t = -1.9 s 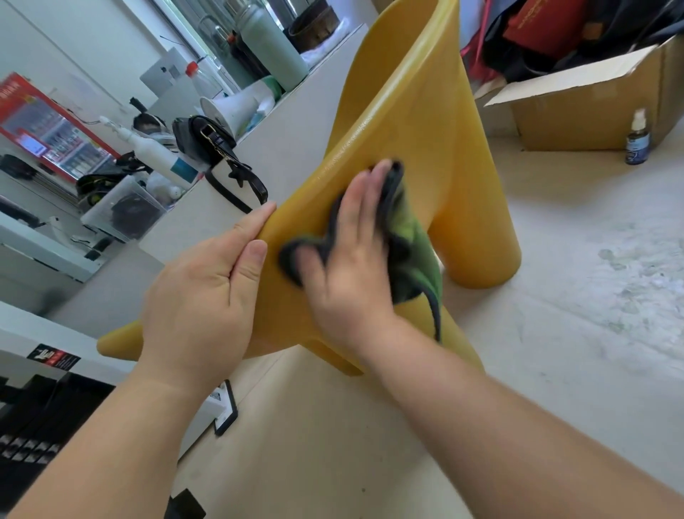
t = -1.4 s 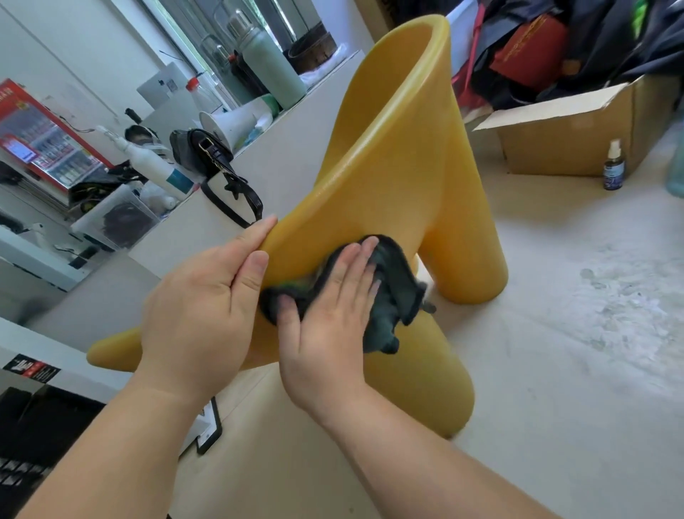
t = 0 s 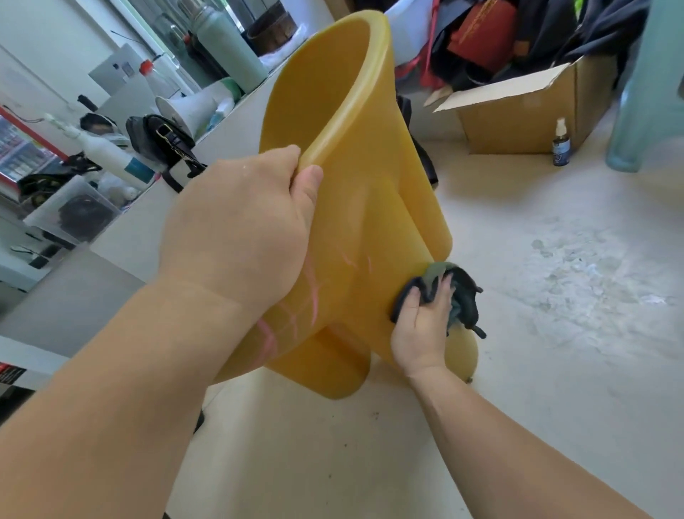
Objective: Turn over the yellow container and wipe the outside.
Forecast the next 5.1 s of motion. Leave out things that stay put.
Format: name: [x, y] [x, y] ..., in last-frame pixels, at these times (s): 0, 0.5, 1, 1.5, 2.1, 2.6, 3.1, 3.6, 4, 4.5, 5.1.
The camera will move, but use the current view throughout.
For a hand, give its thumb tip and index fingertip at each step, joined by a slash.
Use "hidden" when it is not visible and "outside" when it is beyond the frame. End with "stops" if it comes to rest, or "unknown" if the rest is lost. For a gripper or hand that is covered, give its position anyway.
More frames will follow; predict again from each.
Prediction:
yellow plastic tub-shaped chair: [337, 225] [362, 218] [368, 214] [357, 211] [399, 199] [394, 203] [395, 196] [407, 194] [400, 206] [405, 193] [409, 193]
green and dark gray towel: [447, 297] [481, 256] [456, 206] [457, 251] [485, 191] [510, 155] [430, 298] [490, 202] [508, 224] [433, 261] [467, 228]
left hand: [313, 154]/[303, 187] [371, 115]/[369, 116] [304, 212]/[313, 131] [313, 194]/[318, 137] [421, 89]/[419, 35] [414, 100]/[414, 43] [405, 100]/[423, 37] [365, 153]/[399, 77] [366, 163]/[407, 80] [400, 116]/[428, 40] [417, 109]/[445, 34]
right hand: [416, 285]/[449, 269] [446, 239]/[470, 232] [406, 197]/[414, 150] [400, 258]/[426, 215] [444, 184]/[460, 152] [466, 106]/[466, 92] [360, 296]/[414, 239] [451, 202]/[460, 150] [468, 184]/[453, 143] [396, 265]/[436, 213] [437, 202]/[474, 156]

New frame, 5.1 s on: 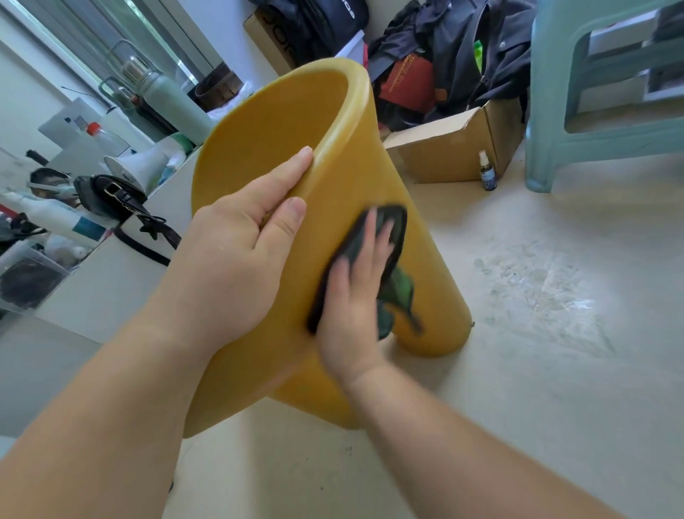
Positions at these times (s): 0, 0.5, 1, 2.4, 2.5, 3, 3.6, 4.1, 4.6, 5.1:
yellow plastic tub-shaped chair: [305, 257] [311, 256] [332, 241] [352, 230] [351, 229] [352, 233] [328, 242] [311, 278] [277, 289] [269, 291]
green and dark gray towel: [374, 273] [393, 251] [391, 258] [339, 337] [304, 366] [347, 335] [402, 229] [258, 388] [370, 361] [383, 324]
left hand: [298, 192]/[313, 134] [307, 178]/[318, 125] [369, 121]/[363, 67] [320, 226]/[321, 168] [318, 230]/[319, 173] [321, 235]/[314, 175] [270, 307]/[260, 238] [286, 170]/[267, 121] [232, 260]/[238, 197] [225, 266]/[231, 206]
right hand: [343, 254]/[374, 211] [374, 214]/[395, 183] [380, 231]/[408, 198] [349, 313]/[381, 283] [294, 360]/[351, 324] [357, 301]/[379, 269] [397, 167]/[408, 143] [234, 361]/[280, 306] [350, 345]/[379, 314] [338, 289]/[348, 253]

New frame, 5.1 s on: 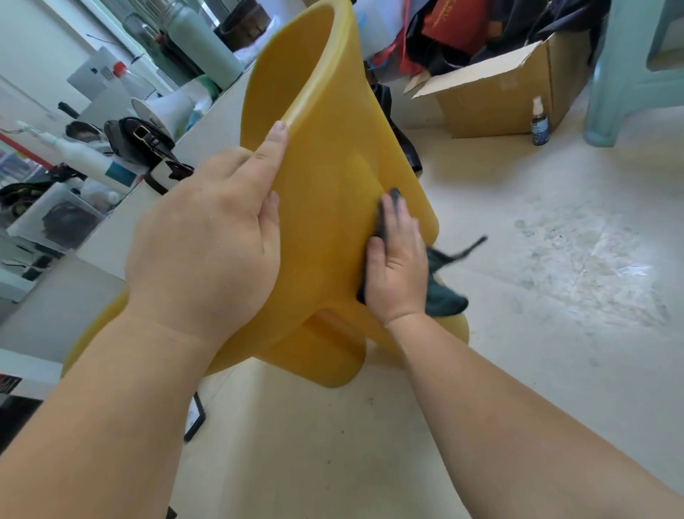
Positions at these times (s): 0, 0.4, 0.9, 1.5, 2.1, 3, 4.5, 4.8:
yellow plastic tub-shaped chair: [310, 219] [300, 206] [312, 204] [309, 192] [297, 205] [205, 153] [259, 147] [274, 152]
green and dark gray towel: [422, 273] [397, 221] [435, 276] [359, 221] [356, 245] [352, 169] outside outside
left hand: [265, 188]/[272, 119] [266, 185]/[275, 121] [259, 183]/[272, 132] [200, 247]/[204, 206] [267, 142]/[266, 148] [297, 123]/[295, 165] [350, 41]/outside [355, 31]/[359, 29]
right hand: [376, 234]/[387, 197] [331, 162]/[340, 116] [410, 238]/[418, 222] [351, 163]/[369, 141] [341, 187]/[360, 158] [352, 103]/[361, 91] [424, 36]/outside [428, 51]/outside

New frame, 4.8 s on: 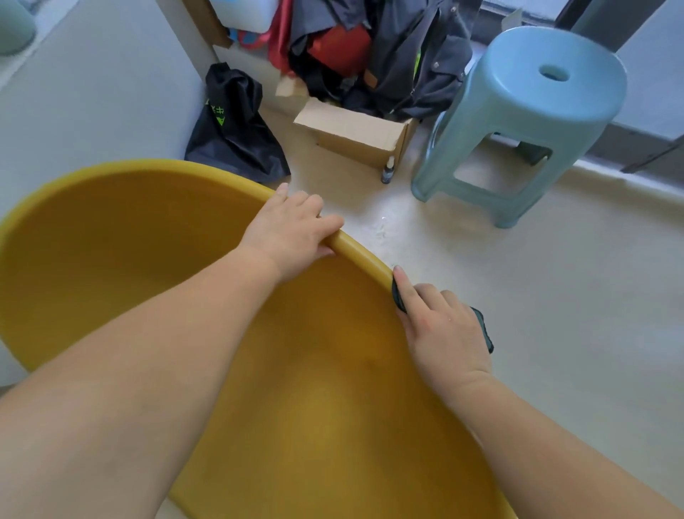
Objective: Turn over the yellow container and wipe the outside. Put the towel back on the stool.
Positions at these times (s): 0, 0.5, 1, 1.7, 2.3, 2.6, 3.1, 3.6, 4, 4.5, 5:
yellow plastic tub-shaped chair: [273, 358] [196, 395] [104, 423] [87, 417] [60, 414] [49, 420] [37, 427] outside stops
green and dark gray towel: [460, 314] [262, 241] [49, 229] [49, 232] outside outside outside outside hidden hidden outside
left hand: [335, 244]/[330, 223] [141, 251]/[129, 234] outside outside outside outside outside outside unknown
right hand: [402, 313]/[401, 269] [235, 256]/[189, 219] [36, 262]/[0, 231] [48, 291]/outside outside outside outside outside unknown

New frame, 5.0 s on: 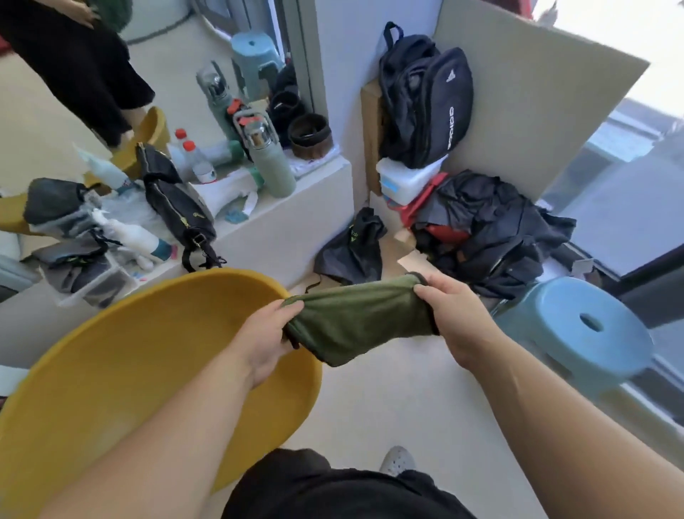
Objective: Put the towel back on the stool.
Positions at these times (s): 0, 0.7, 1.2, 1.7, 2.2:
green and dark gray towel: [358, 318] [492, 235] [599, 242] outside outside
left hand: [303, 305]/[311, 304] [430, 221]/[423, 196] [538, 225]/[552, 221] [638, 217]/[626, 230] outside
right hand: [417, 289]/[401, 289] [561, 228]/[560, 216] [645, 245]/[652, 235] outside outside

